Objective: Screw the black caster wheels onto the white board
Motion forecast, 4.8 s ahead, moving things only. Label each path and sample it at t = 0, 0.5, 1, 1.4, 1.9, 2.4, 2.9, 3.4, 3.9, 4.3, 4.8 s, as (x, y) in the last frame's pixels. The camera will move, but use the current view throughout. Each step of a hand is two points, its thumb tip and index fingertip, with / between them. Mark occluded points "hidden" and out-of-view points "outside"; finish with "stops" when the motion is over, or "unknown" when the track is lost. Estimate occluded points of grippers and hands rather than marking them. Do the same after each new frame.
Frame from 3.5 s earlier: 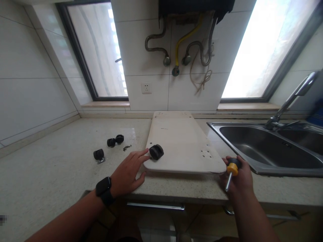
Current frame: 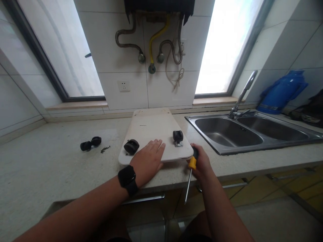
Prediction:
yellow and black screwdriver: (192, 164) (189, 172) (177, 172) (179, 171) (170, 154) (163, 156) (160, 159) (163, 158) (169, 146) (171, 155) (171, 153)
white board: (154, 132) (150, 135) (142, 137) stops
black caster wheel: (178, 138) (178, 138) (178, 138) (178, 138) (158, 155) (152, 160) (153, 164) (157, 159) (163, 146) (162, 145) (162, 144)
left hand: (161, 162)/(165, 145) (147, 172)/(157, 155) (134, 173)/(146, 158) (137, 174)/(145, 160) (137, 174)/(145, 161) (137, 174)/(145, 161) (148, 176)/(145, 162) (146, 159)/(147, 157) (138, 167)/(147, 156) (142, 168)/(150, 154) (144, 168)/(153, 150)
right hand: (193, 142)/(189, 141) (178, 149)/(181, 150) (166, 151)/(170, 153) (165, 151)/(169, 145) (160, 156)/(158, 146) (158, 160)/(154, 156) (160, 163)/(156, 159) (158, 163)/(149, 152) (160, 150)/(162, 142) (157, 150)/(162, 141) (157, 146)/(159, 137)

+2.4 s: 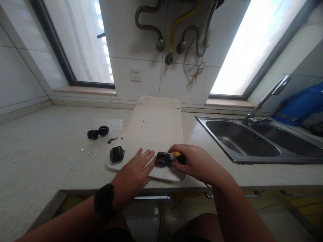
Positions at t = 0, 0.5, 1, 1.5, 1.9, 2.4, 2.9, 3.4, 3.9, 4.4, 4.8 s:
yellow and black screwdriver: (180, 158) (176, 161) (181, 161) (187, 148) (191, 159) (192, 157) (193, 159) stops
black caster wheel: (163, 159) (163, 163) (169, 159) (176, 145) (176, 144) (176, 143) (177, 143) stops
left hand: (148, 173)/(158, 160) (162, 178)/(158, 162) (160, 158)/(161, 156) (151, 166)/(162, 155) (155, 168)/(166, 154) (158, 168)/(168, 150) (156, 166)/(171, 150) (156, 166)/(169, 149) (157, 165)/(172, 152) (156, 165)/(170, 149) (156, 165)/(169, 149)
right hand: (175, 162)/(170, 157) (176, 166)/(172, 160) (174, 165)/(165, 152) (177, 151)/(179, 142) (174, 151)/(180, 142) (175, 147)/(177, 137) (176, 146)/(179, 138) (177, 145)/(181, 138) (176, 144)/(179, 133) (178, 143)/(182, 138) (178, 143)/(181, 138)

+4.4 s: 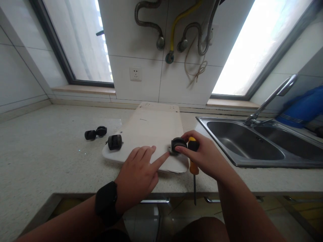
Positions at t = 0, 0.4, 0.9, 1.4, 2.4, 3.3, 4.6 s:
yellow and black screwdriver: (194, 165) (195, 165) (193, 165) (193, 165) (192, 165) (226, 176) (222, 185)
black caster wheel: (178, 146) (179, 146) (176, 143) (176, 143) (176, 143) (185, 145) (185, 145)
left hand: (154, 169)/(169, 153) (154, 169)/(168, 153) (154, 169)/(168, 154) (155, 169)/(168, 154) (153, 170)/(168, 153) (161, 166)/(167, 152) (106, 143)/(109, 143)
right hand: (177, 147)/(182, 142) (177, 147)/(181, 141) (176, 148)/(173, 137) (177, 148)/(174, 137) (176, 148)/(173, 137) (235, 155)/(233, 160) (239, 182)/(240, 174)

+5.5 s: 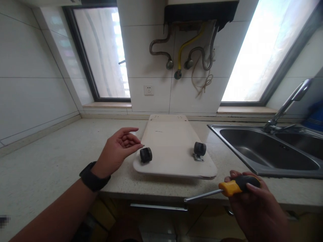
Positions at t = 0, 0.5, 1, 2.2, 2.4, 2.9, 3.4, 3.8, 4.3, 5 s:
yellow and black screwdriver: (230, 188) (227, 189) (229, 192) (285, 173) (281, 155) (255, 141) (242, 138) (233, 135) (231, 138) (229, 140)
small screw: (143, 145) (171, 179) (174, 186) (207, 164) (208, 157) (205, 152) (203, 148) (202, 144) (200, 145) (199, 147)
left hand: (143, 146)/(138, 130) (167, 182)/(170, 161) (171, 188)/(174, 167) (165, 184)/(179, 173) (163, 182)/(179, 173) (164, 179)/(179, 172) (164, 179)/(179, 174) (166, 180)/(179, 175) stops
right hand: (245, 180)/(245, 175) (249, 188)/(252, 182) (249, 192)/(259, 188) (307, 168)/outside (302, 150)/outside (262, 134)/(293, 113) unknown

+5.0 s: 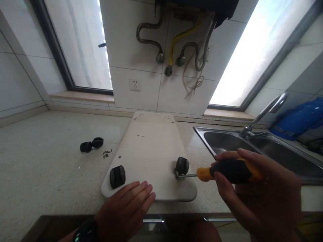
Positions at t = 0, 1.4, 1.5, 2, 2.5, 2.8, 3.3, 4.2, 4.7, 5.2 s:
yellow and black screwdriver: (215, 173) (215, 170) (215, 171) (198, 163) (194, 150) (193, 150) (192, 150) (203, 149) (202, 151) (198, 150)
small screw: (179, 176) (180, 182) (180, 182) (179, 185) (180, 180) (181, 180) (180, 177) (197, 180) (197, 179) (191, 178)
left hand: (140, 207)/(155, 197) (138, 208)/(155, 196) (138, 208)/(155, 196) (140, 214)/(155, 202) (136, 218)/(151, 210) (137, 219)/(152, 208) (139, 218)/(153, 205) (165, 201)/(163, 210) (160, 196)/(161, 206) (159, 196)/(161, 207)
right hand: (214, 175)/(236, 148) (218, 171)/(234, 142) (218, 172)/(234, 144) (195, 159)/(198, 133) (192, 136)/(187, 118) (199, 139)/(191, 115) (191, 138)/(186, 118) (200, 138)/(191, 119) (195, 138)/(187, 120) (190, 138)/(186, 120)

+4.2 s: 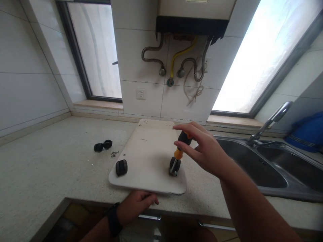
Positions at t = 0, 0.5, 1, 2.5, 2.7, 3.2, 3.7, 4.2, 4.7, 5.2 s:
yellow and black screwdriver: (180, 151) (179, 152) (177, 152) (172, 151) (171, 151) (173, 150) (174, 152) (172, 151) (169, 152) (166, 154)
small screw: (172, 173) (172, 172) (169, 172) (164, 172) (163, 173) (164, 173) (164, 173) (163, 172) (162, 172) (160, 172)
left hand: (157, 196)/(157, 205) (153, 190)/(155, 201) (152, 190)/(155, 202) (149, 191)/(144, 207) stops
right hand: (178, 142)/(173, 128) (175, 142)/(170, 128) (171, 142)/(170, 129) (169, 141)/(174, 132) (172, 140)/(171, 125) (171, 139)/(173, 128) (168, 141)/(180, 131) (169, 144)/(169, 132) (169, 145)/(167, 129) (172, 147)/(162, 130)

